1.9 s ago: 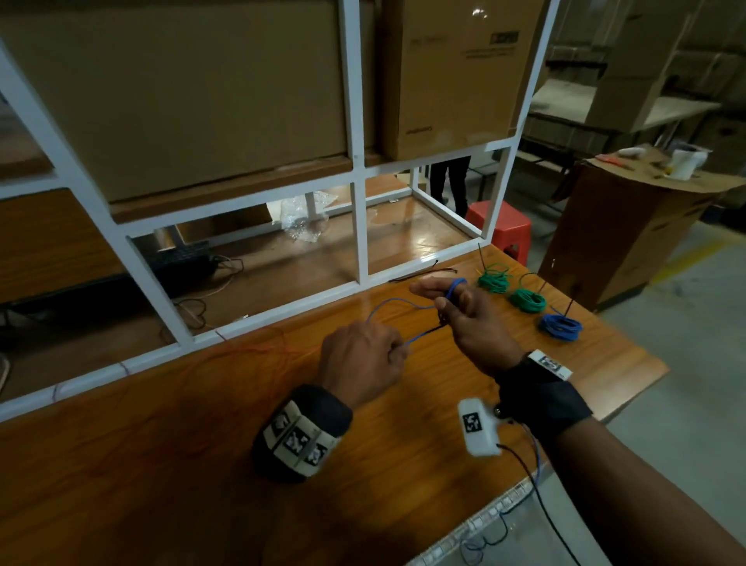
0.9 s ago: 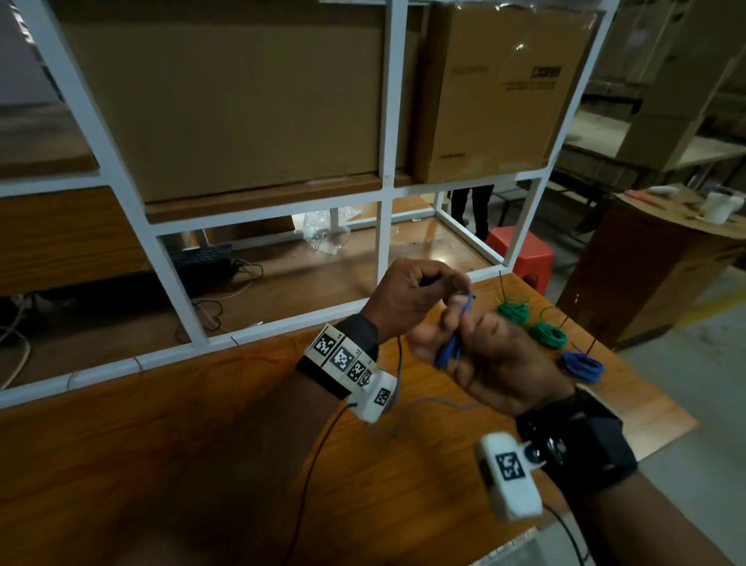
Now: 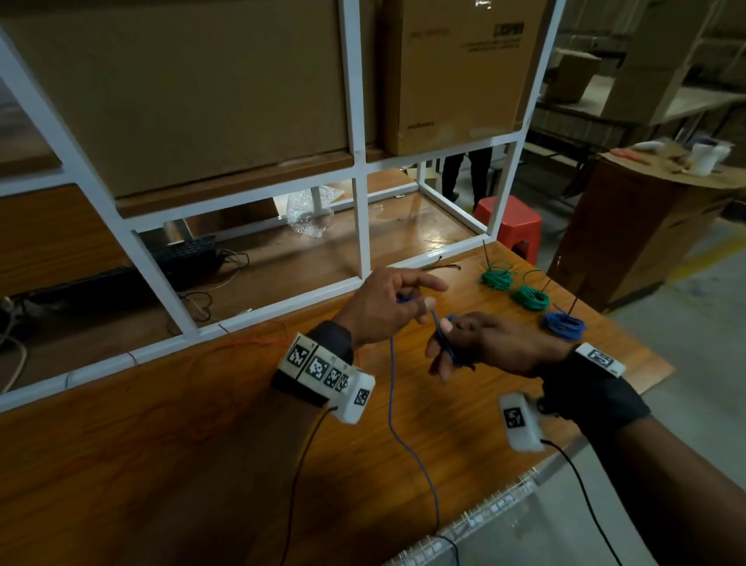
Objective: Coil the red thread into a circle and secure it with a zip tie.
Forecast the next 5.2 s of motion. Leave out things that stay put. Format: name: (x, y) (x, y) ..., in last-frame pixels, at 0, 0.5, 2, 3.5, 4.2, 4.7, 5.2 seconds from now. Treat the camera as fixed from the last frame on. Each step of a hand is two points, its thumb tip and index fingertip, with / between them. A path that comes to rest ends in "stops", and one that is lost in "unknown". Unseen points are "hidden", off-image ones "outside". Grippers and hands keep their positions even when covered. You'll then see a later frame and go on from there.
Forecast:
blue wire: (450, 344) (460, 300) (500, 266) (555, 235) (563, 234) (498, 356) (504, 291)
left hand: (431, 302)/(442, 288) (467, 260)/(464, 249) (482, 329)/(485, 335) (499, 351)/(509, 357) (488, 349)/(497, 356) (455, 313)/(450, 311) (478, 301)/(485, 315)
right hand: (439, 319)/(432, 353) (463, 262)/(448, 266) (530, 238)/(505, 234) (544, 229)/(520, 225) (586, 211)/(575, 198) (471, 351)/(480, 388) (519, 255)/(497, 263)

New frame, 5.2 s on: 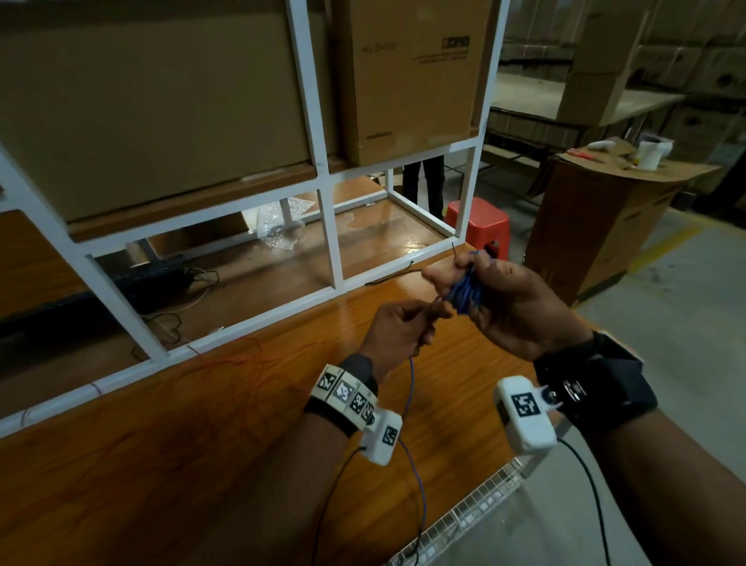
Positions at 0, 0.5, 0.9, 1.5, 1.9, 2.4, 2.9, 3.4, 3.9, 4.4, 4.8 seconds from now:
blue wire: (464, 292) (483, 286) (449, 355) (516, 249) (467, 350) (470, 298) (494, 289) (451, 337) (512, 244) (442, 326) (451, 287)
left hand: (441, 303)/(450, 316) (433, 345)/(434, 350) (426, 303)/(439, 295) (455, 352)/(462, 368) (434, 332)/(434, 330) (437, 318)/(449, 323) (443, 328)/(442, 339) (438, 284)/(439, 290) (435, 327)/(440, 344) (427, 304)/(423, 301) (427, 282)/(435, 280)
right hand: (473, 256)/(453, 265) (457, 294)/(454, 316) (427, 356)/(434, 382) (500, 239)/(482, 252) (452, 341)/(447, 376) (478, 270)/(466, 270) (470, 311)/(468, 321) (446, 328)/(436, 340) (505, 225)/(484, 231) (417, 346)/(428, 364) (454, 267)/(432, 269)

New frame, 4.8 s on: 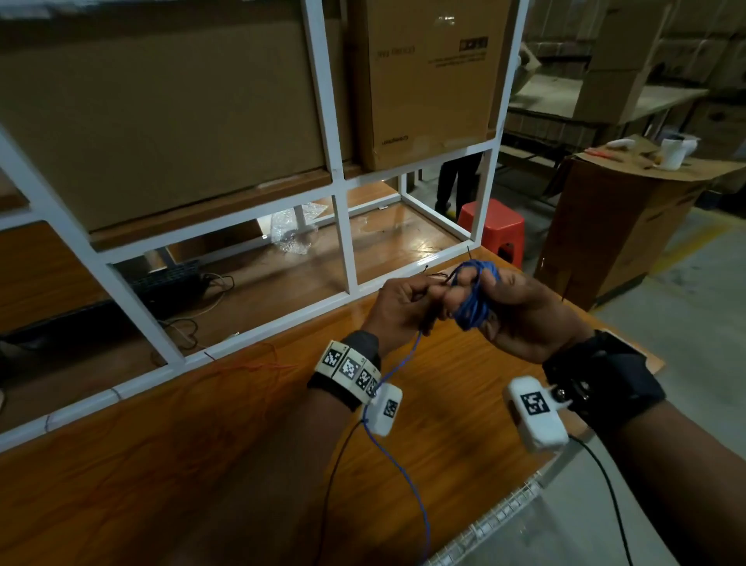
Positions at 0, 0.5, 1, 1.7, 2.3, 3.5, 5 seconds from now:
blue wire: (473, 298) (491, 276) (472, 368) (493, 306) (509, 314) (481, 314) (475, 341)
left hand: (447, 291)/(455, 289) (451, 330)/(463, 323) (448, 334)/(449, 322) (442, 329)/(458, 335) (409, 281)/(414, 279) (465, 361)/(472, 347) (458, 323)/(473, 339)
right hand: (478, 278)/(455, 280) (461, 278)/(453, 294) (453, 373)/(463, 397) (487, 275)/(475, 284) (494, 297)/(489, 311) (490, 287)/(469, 288) (477, 329)/(480, 343)

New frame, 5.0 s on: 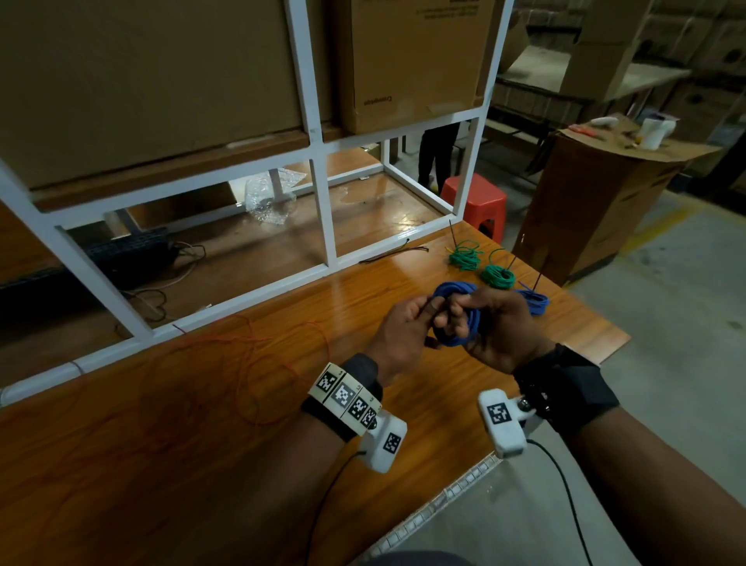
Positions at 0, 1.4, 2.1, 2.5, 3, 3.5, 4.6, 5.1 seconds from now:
blue wire: (455, 314) (337, 320) (367, 274) (375, 269) (370, 272) (357, 287) (289, 325) (310, 336)
black zip tie: (394, 252) (394, 252) (394, 252) (382, 252) (388, 245) (392, 250) (325, 342) (316, 339)
left hand: (438, 296)/(453, 312) (324, 305)/(329, 304) (354, 266)/(357, 264) (362, 260)/(358, 261) (358, 263)/(355, 263) (344, 279)/(339, 281) (273, 315)/(269, 311) (298, 330)/(293, 321)
right hand: (457, 302)/(460, 316) (361, 289)/(357, 302) (408, 247)/(409, 253) (398, 250)/(392, 248) (396, 249)/(395, 251) (397, 250)/(393, 254) (332, 344)/(325, 356) (313, 336)/(306, 348)

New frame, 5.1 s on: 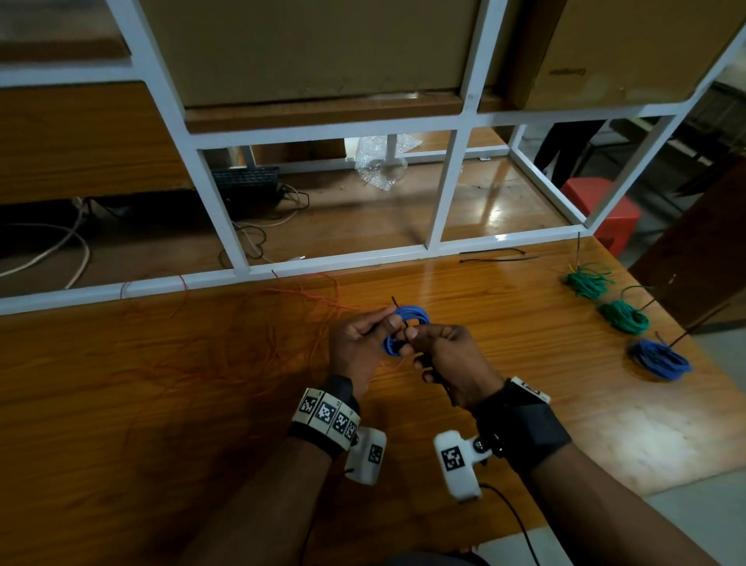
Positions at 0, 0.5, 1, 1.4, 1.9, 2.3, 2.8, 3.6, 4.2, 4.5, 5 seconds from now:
blue wire: (407, 328) (394, 318) (400, 318) (408, 326) (403, 321) (409, 325) (423, 326) (426, 324) (421, 324) (421, 323) (435, 335)
black zip tie: (411, 333) (405, 328) (414, 331) (420, 342) (417, 336) (420, 337) (439, 329) (443, 332) (435, 332) (437, 329) (448, 324)
left hand: (395, 318)/(393, 306) (386, 306)/(381, 299) (392, 305)/(386, 299) (399, 314)/(394, 305) (393, 307)/(386, 302) (400, 312)/(394, 305) (420, 317)/(417, 311) (423, 324)/(428, 317) (423, 324)/(429, 318) (428, 320)/(427, 299) (437, 326)/(441, 314)
right hand: (411, 328)/(400, 339) (435, 325)/(420, 338) (442, 397)/(447, 372) (454, 378)/(451, 378) (443, 398)/(448, 375) (453, 371)/(452, 365) (450, 314)/(453, 301) (449, 303)/(445, 296) (441, 314)/(434, 312) (444, 313)/(438, 316) (451, 301)/(448, 307)

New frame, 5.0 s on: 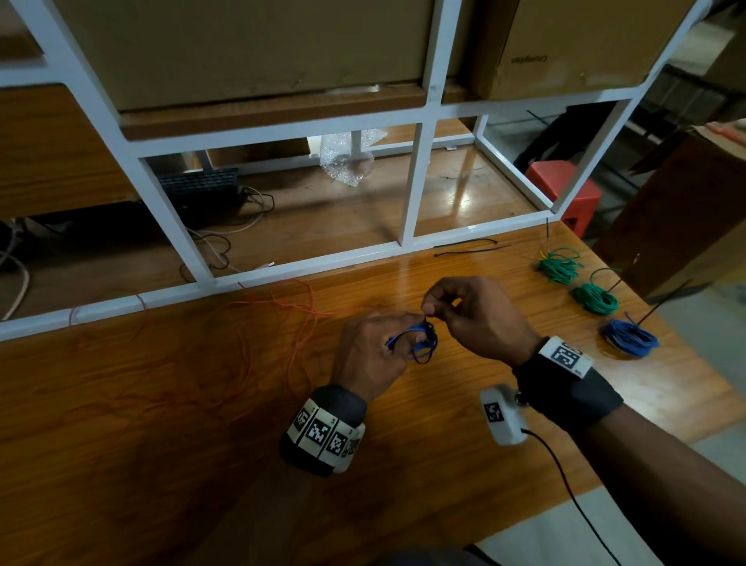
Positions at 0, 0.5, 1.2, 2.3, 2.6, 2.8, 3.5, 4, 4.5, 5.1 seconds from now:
blue wire: (415, 342) (422, 362) (424, 360) (522, 362) (573, 350) (566, 348) (581, 341) (581, 341) (581, 341) hidden
black zip tie: (428, 329) (443, 319) (454, 310) (569, 301) (637, 292) (628, 297) (632, 299) hidden hidden hidden
left hand: (417, 331)/(420, 317) (429, 348)/(433, 332) (433, 335)/(438, 323) (547, 332)/(544, 326) (601, 330)/(583, 321) (587, 339)/(571, 329) (478, 346)/(479, 343) (231, 377)/(228, 368) (243, 390)/(240, 393) (257, 298)/(249, 285)
right hand: (429, 303)/(426, 310) (455, 260)/(454, 270) (467, 245)/(465, 251) (581, 351)/(571, 351) (636, 339)/(630, 352) (626, 338)/(618, 349) (541, 308)/(548, 336) (319, 354)/(324, 354) (306, 354)/(310, 353) (306, 331)/(306, 336)

